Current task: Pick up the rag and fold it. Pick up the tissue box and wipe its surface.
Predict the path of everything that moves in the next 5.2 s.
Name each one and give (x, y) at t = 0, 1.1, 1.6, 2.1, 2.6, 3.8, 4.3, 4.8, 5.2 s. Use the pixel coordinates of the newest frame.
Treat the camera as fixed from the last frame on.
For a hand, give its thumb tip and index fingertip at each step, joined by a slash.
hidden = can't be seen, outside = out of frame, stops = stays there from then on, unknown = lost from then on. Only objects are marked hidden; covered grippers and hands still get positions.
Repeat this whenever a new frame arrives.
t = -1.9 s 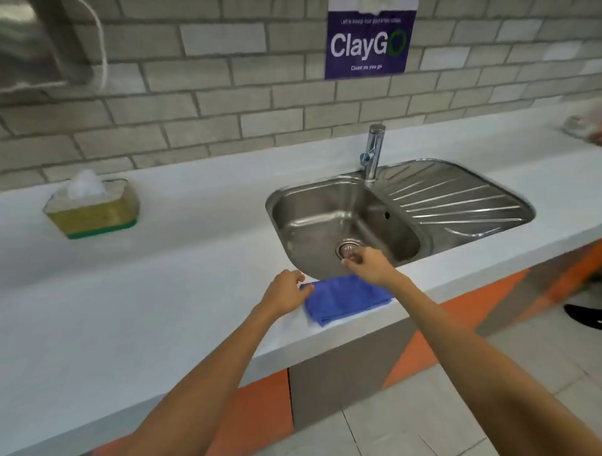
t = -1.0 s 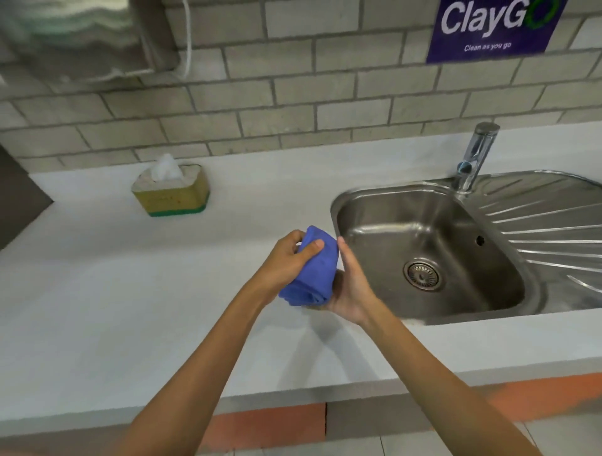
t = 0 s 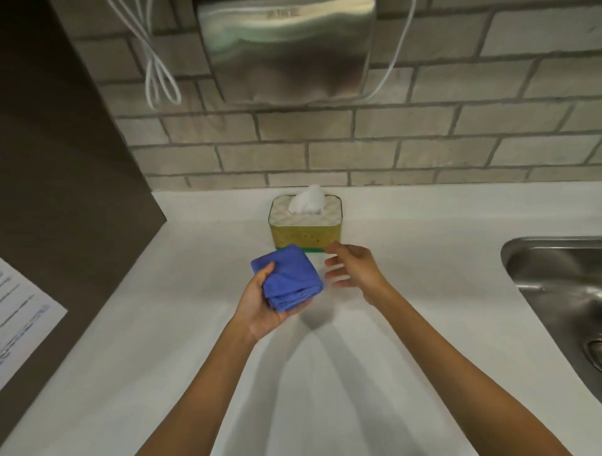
blue rag: (288, 277) (261, 243) (257, 273) (260, 243) (286, 248) (303, 253) (287, 247) (262, 277) (262, 276)
yellow-green tissue box: (306, 222) (313, 255) (314, 283) (314, 271) (322, 270) (315, 266) (319, 267) (313, 284) (313, 279)
left hand: (274, 264)/(300, 269) (272, 232)/(268, 246) (269, 252)/(262, 267) (271, 239)/(271, 254) (302, 250)/(268, 234) (322, 266)/(307, 243) (298, 253)/(276, 231) (279, 265)/(253, 269) (275, 270)/(255, 266)
right hand: (329, 240)/(324, 252) (344, 241)/(339, 251) (356, 263)/(356, 253) (345, 304)/(348, 238) (347, 301)/(346, 243) (344, 297)/(345, 242) (343, 301)/(346, 244) (334, 326)/(343, 274) (330, 335)/(335, 294)

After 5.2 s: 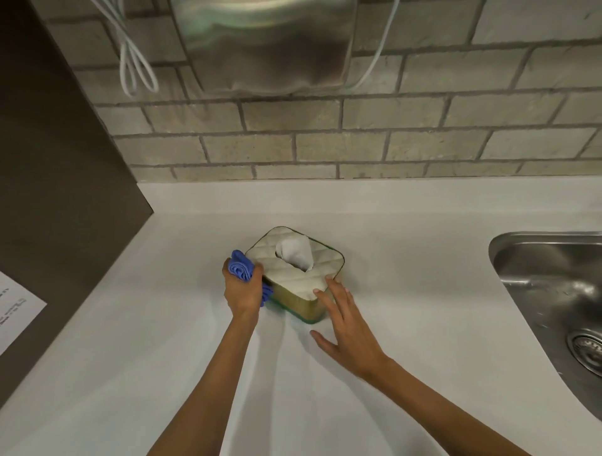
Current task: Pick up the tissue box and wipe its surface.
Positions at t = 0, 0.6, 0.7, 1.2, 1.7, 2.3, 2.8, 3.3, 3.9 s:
blue rag: (243, 270) (245, 239) (236, 256) (287, 305) (257, 261) (261, 272) (257, 258) (260, 229) (289, 251)
yellow-green tissue box: (295, 273) (303, 265) (303, 265) (306, 263) (316, 265) (318, 272) (312, 270) (316, 259) (320, 266)
left hand: (257, 263)/(238, 259) (256, 233)/(254, 232) (247, 251)/(246, 254) (307, 283)/(286, 294) (275, 257)/(262, 253) (271, 260)/(273, 264) (270, 232)/(264, 252) (272, 221)/(272, 226) (323, 264)/(299, 233)
right hand: (310, 330)/(315, 288) (346, 214)/(344, 217) (334, 208)/(332, 215) (312, 215)/(312, 225) (360, 260)/(358, 261) (357, 273)/(358, 258) (352, 246)/(359, 248) (349, 251)/(353, 230) (345, 255)/(351, 250)

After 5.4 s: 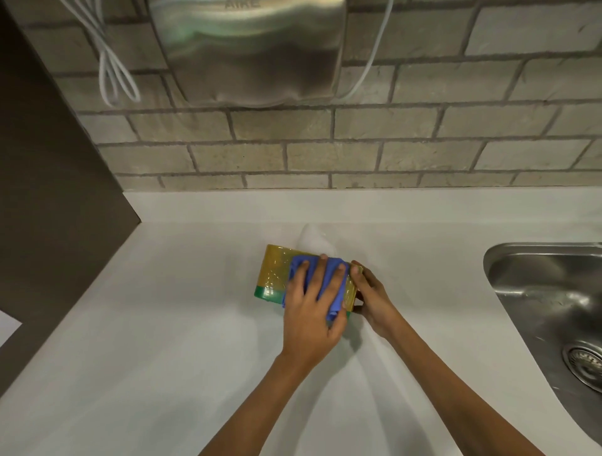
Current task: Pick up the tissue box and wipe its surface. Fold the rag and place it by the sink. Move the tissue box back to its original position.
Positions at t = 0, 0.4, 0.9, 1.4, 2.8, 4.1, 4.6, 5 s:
blue rag: (318, 282) (316, 303) (270, 270) (278, 309) (520, 409) outside outside hidden
yellow-green tissue box: (305, 279) (300, 282) (306, 289) (296, 291) (324, 316) (324, 316) (293, 299) (287, 270)
left hand: (342, 301)/(336, 263) (326, 325)/(337, 292) (270, 272)/(248, 254) (264, 304)/(250, 295) (545, 443)/(552, 444) (424, 343)/(416, 351) (264, 287)/(252, 287) (260, 271)/(252, 269)
right hand: (347, 268)/(345, 263) (338, 268)/(345, 260) (324, 288)/(347, 258) (318, 319)/(339, 257) outside (474, 343)/(470, 333) (323, 318)/(348, 299) (313, 289)/(335, 269)

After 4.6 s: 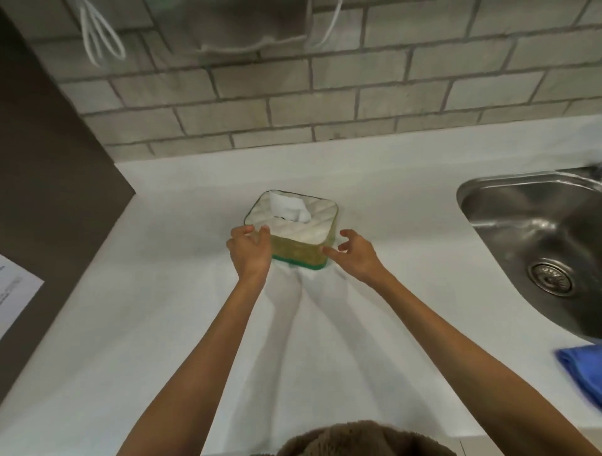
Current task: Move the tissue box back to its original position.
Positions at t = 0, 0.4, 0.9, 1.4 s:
yellow-green tissue box: (292, 228) (283, 210) (274, 180) (272, 174)
left hand: (265, 224)/(253, 228) (259, 216)/(251, 219) (253, 192)/(246, 194) (252, 186)/(244, 189)
right hand: (319, 245)/(339, 232) (308, 226)/(326, 210) (300, 190)/(311, 180) (297, 184)/(308, 174)

